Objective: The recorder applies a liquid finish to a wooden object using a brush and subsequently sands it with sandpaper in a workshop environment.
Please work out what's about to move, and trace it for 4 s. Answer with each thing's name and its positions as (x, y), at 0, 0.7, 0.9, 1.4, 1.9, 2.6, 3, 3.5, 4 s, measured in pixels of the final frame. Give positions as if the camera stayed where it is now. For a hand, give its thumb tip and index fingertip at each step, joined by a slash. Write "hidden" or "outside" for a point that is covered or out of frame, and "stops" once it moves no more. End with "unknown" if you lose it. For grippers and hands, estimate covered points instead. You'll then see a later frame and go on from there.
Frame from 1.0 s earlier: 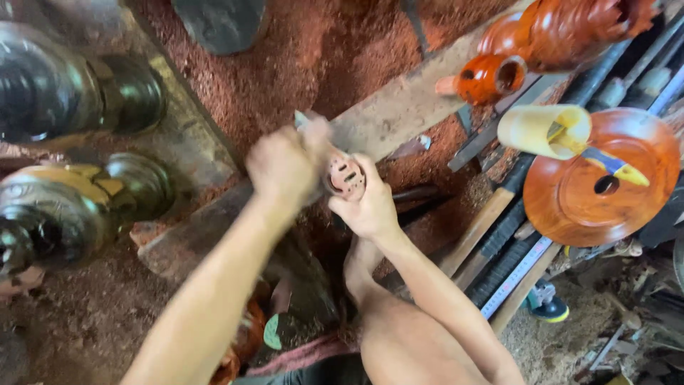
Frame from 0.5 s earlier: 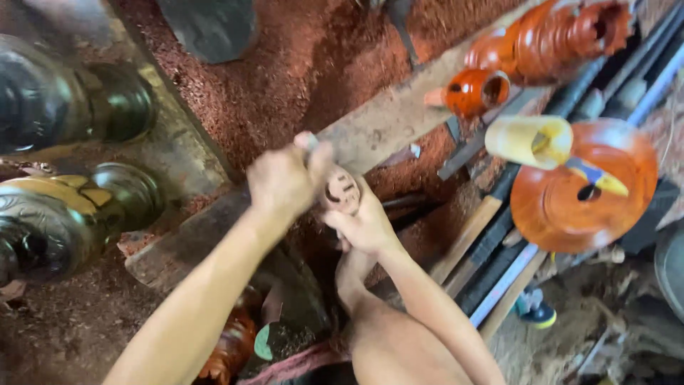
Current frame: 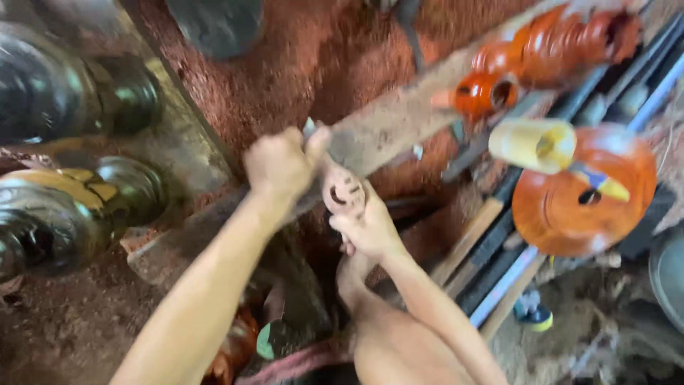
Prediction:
folded piece of sandpaper: (313, 132) (318, 137) (310, 131) (325, 149) (313, 136) (320, 159) (283, 115) (324, 162) (327, 167)
left hand: (335, 137)/(308, 158) (333, 136)/(304, 153) (335, 138)/(304, 157) (352, 178)/(318, 185) (327, 172)/(311, 180) (334, 149)/(314, 138) (309, 126)/(285, 154) (341, 166)/(316, 158) (334, 172)/(304, 178)
right hand: (336, 220)/(340, 179) (328, 218)/(359, 167) (332, 211)/(346, 170) (332, 214)/(342, 177) (333, 215)/(345, 180) (334, 216)/(340, 180) (336, 222)/(342, 185) (337, 209)/(359, 183) (344, 205)/(359, 180)

